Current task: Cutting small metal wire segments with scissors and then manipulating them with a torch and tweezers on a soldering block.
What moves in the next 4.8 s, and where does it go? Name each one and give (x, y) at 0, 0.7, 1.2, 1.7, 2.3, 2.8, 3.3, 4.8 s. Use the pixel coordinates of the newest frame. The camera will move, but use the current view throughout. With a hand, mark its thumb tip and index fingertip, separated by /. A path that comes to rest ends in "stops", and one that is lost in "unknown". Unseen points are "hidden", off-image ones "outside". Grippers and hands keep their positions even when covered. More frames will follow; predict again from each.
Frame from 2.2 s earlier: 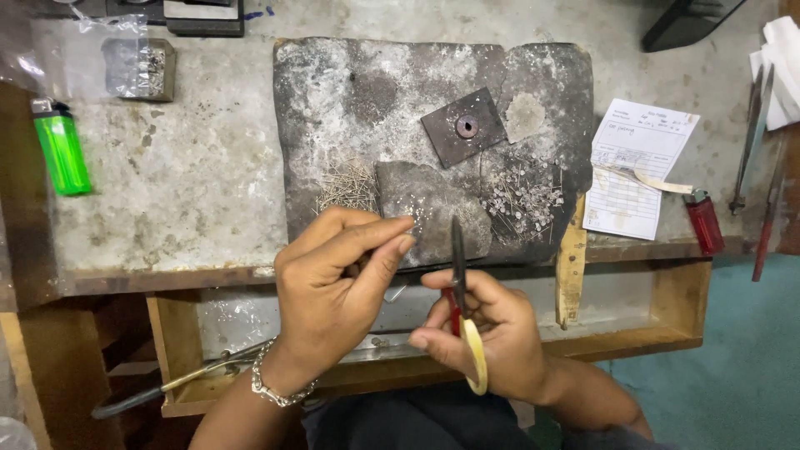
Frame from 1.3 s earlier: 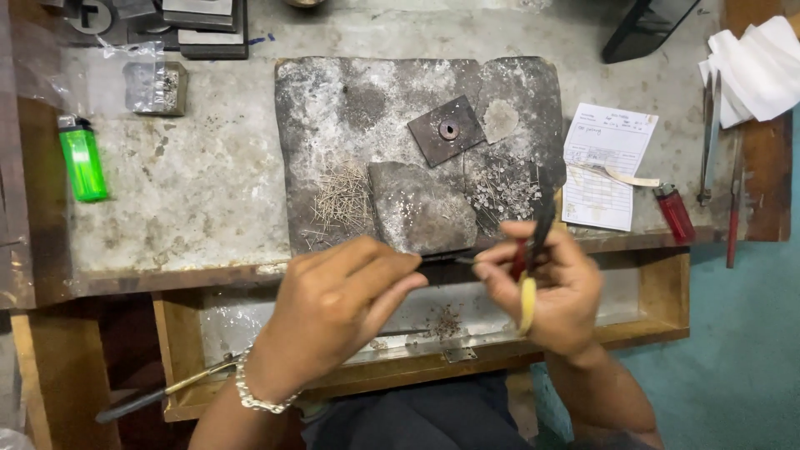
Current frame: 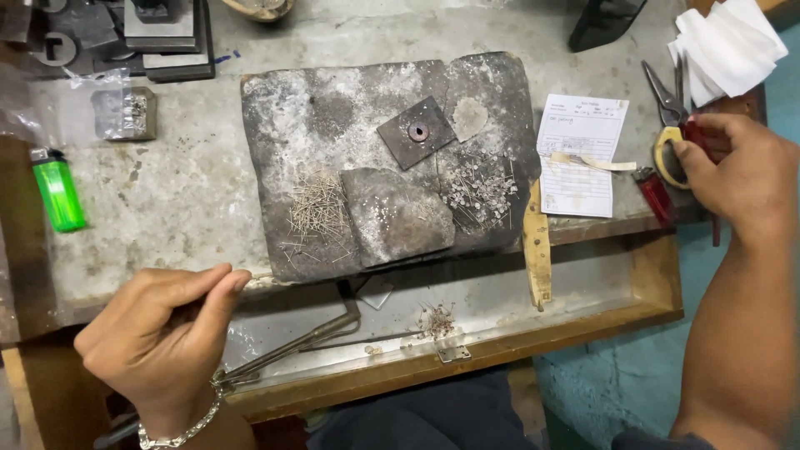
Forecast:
red lighter: (655, 198) (689, 202) (701, 188) (702, 200) (710, 200) (707, 242) (467, 311) (624, 194)
brass gas torch: (285, 350) (285, 350) (277, 354) (283, 352) (277, 389) (122, 348) (209, 354) (147, 295)
left hand: (244, 260)/(220, 266) (233, 363)/(208, 357) (247, 386)/(218, 359) (244, 388)/(226, 359) (205, 443)/(215, 399) (144, 434)/(132, 400) (185, 438)/(171, 394) (122, 398)/(136, 378)
right hand: (679, 145)/(697, 123) (672, 203)/(700, 191) (676, 186)/(693, 190) (677, 198)/(693, 195) (684, 199)/(732, 176) (700, 235)/(737, 223) (461, 317)/(467, 266) (641, 190)/(648, 184)

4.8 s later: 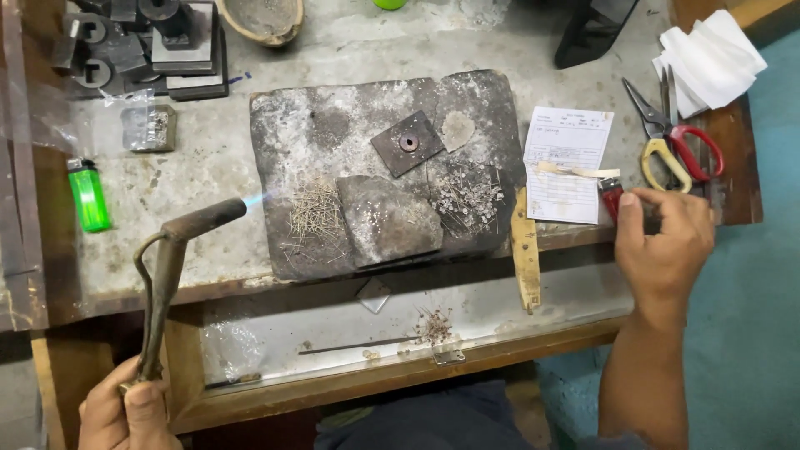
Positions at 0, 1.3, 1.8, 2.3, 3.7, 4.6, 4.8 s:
brass gas torch: (165, 281) (262, 291) (259, 263) (261, 245) (279, 266) stops
steel tweezers: (669, 100) hidden hidden hidden (486, 269) (477, 271) (479, 274)
left hand: (138, 380)/(151, 365) (162, 351)/(170, 323) (148, 308)/(152, 281) (151, 278)/(159, 261) (172, 280)/(162, 284) (174, 282)/(169, 290) (174, 282)/(168, 290)

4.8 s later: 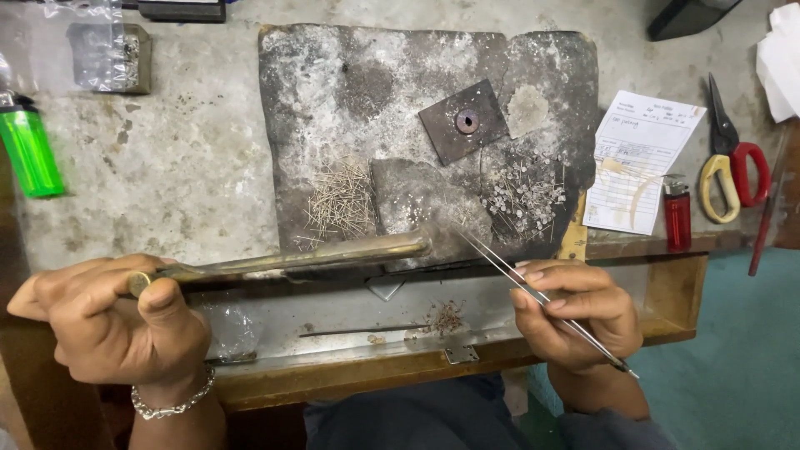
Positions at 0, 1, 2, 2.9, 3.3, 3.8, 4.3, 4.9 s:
brass gas torch: (285, 261) (296, 254) (294, 243) (297, 241) (296, 246) (298, 247) (296, 247) (281, 246)
steel tweezers: (548, 302) (552, 303) (530, 270) stops
left hand: (159, 285)/(150, 283) (172, 275)/(160, 278) (172, 278)/(156, 269) (173, 275)/(158, 265) (174, 277)/(156, 269) (175, 277)/(162, 270) (170, 279)/(156, 274) (147, 287)/(131, 283)
right hand: (517, 301)/(555, 309) (524, 302)/(558, 311) (512, 268)/(547, 281) (509, 271)/(543, 283) (508, 271)/(543, 282) (507, 272)/(543, 283) (508, 273)/(545, 283) (512, 270)/(550, 275)

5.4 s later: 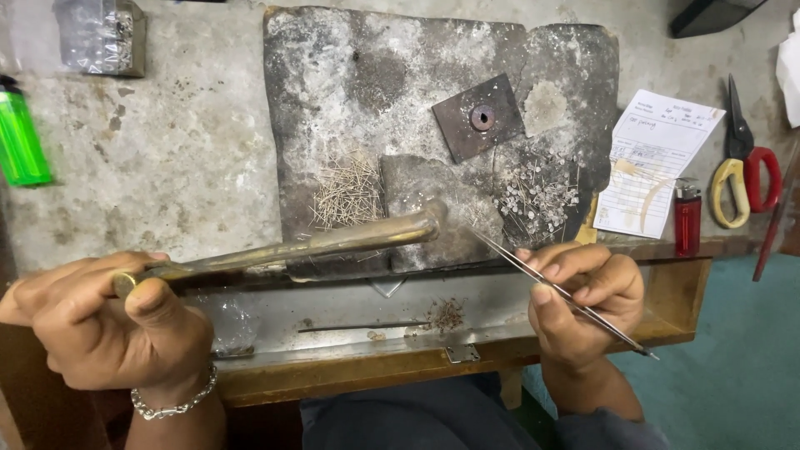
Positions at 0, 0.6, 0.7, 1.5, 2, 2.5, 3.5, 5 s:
brass gas torch: (288, 251) (291, 253) (292, 252) (301, 250) (304, 255) (304, 256) (285, 251) (292, 251)
steel tweezers: (562, 294) (560, 294) (559, 293) (543, 282) (541, 279) (541, 279) (545, 275) (578, 296)
left hand: (143, 290)/(127, 285) (150, 289)/(131, 283) (153, 289)/(133, 281) (166, 283)/(150, 271) (169, 288)/(153, 281) (168, 291)/(158, 285) (145, 294)/(123, 286) (154, 290)/(133, 287)
right hand: (541, 288)/(581, 297) (537, 287)/(578, 300) (536, 286)/(577, 299) (522, 279)/(561, 289) (522, 277)/(561, 289) (520, 278)/(557, 287) (532, 276)/(570, 285) (563, 285)/(601, 295)

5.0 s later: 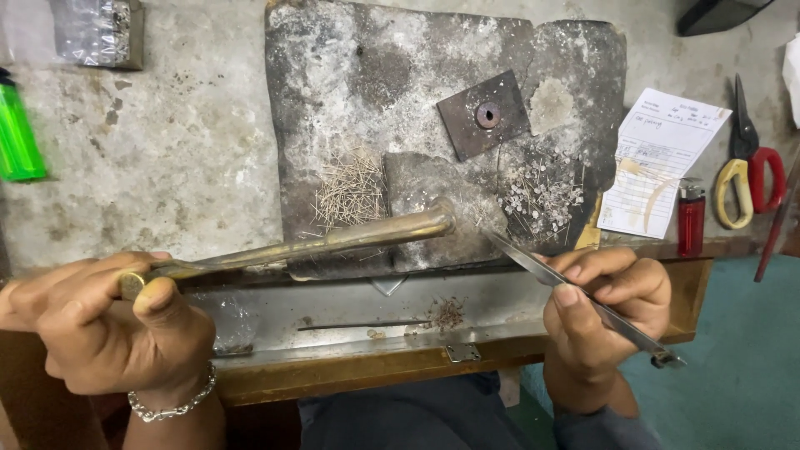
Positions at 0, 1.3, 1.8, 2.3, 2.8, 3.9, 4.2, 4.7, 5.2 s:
brass gas torch: (292, 250) (304, 258) (306, 252) (305, 253) (272, 258) (293, 267) (298, 260) stops
steel tweezers: (581, 296) (552, 304) (548, 288) (545, 288) (524, 299) (544, 303) (543, 305) (546, 291) (542, 283)
left hand: (151, 291)/(129, 288) (169, 287)/(154, 279) (170, 282)/(151, 273) (170, 282)/(157, 273) (118, 304)/(101, 292) (143, 302)/(116, 293) (157, 290)/(142, 281) (165, 282)/(152, 274) (164, 285)/(154, 273)
right hand: (567, 286)/(605, 296) (531, 299)/(573, 313) (527, 285)/(564, 296) (521, 281)/(557, 295) (500, 306)/(536, 304) (523, 304)/(559, 308) (518, 306)/(553, 313) (528, 291)/(567, 302) (524, 282)/(562, 293)

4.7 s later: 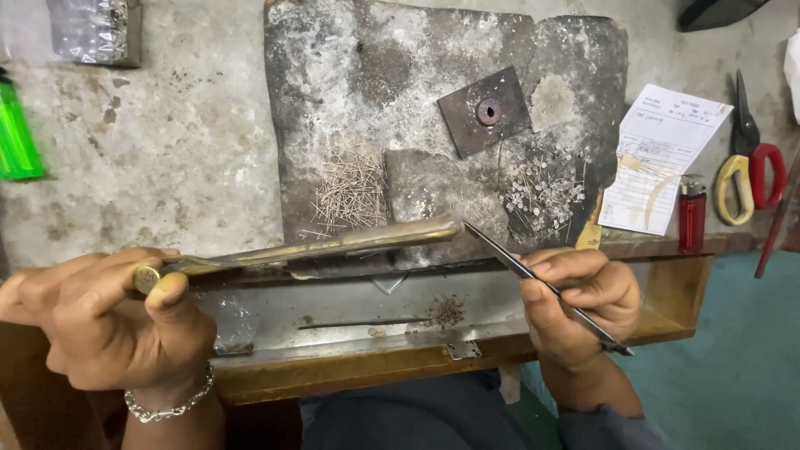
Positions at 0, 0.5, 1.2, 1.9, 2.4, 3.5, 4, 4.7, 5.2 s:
steel tweezers: (548, 289) (543, 280) (544, 282) (545, 282) (544, 277) (555, 283) (566, 303) (567, 300) (543, 288)
left hand: (166, 280)/(153, 273) (165, 283)/(154, 272) (157, 289)/(139, 281) (162, 287)/(143, 278) (149, 292)/(126, 283) (152, 291)/(129, 286) (161, 289)/(143, 276) (165, 279)/(152, 273) (160, 281)/(140, 276)
right hand: (530, 288)/(569, 299) (526, 279)/(564, 290) (523, 281)/(559, 290) (522, 279)/(560, 290) (531, 278)/(569, 289) (541, 284)/(585, 292) (541, 300)/(585, 309) (544, 301)/(587, 310) (523, 287)/(563, 296)

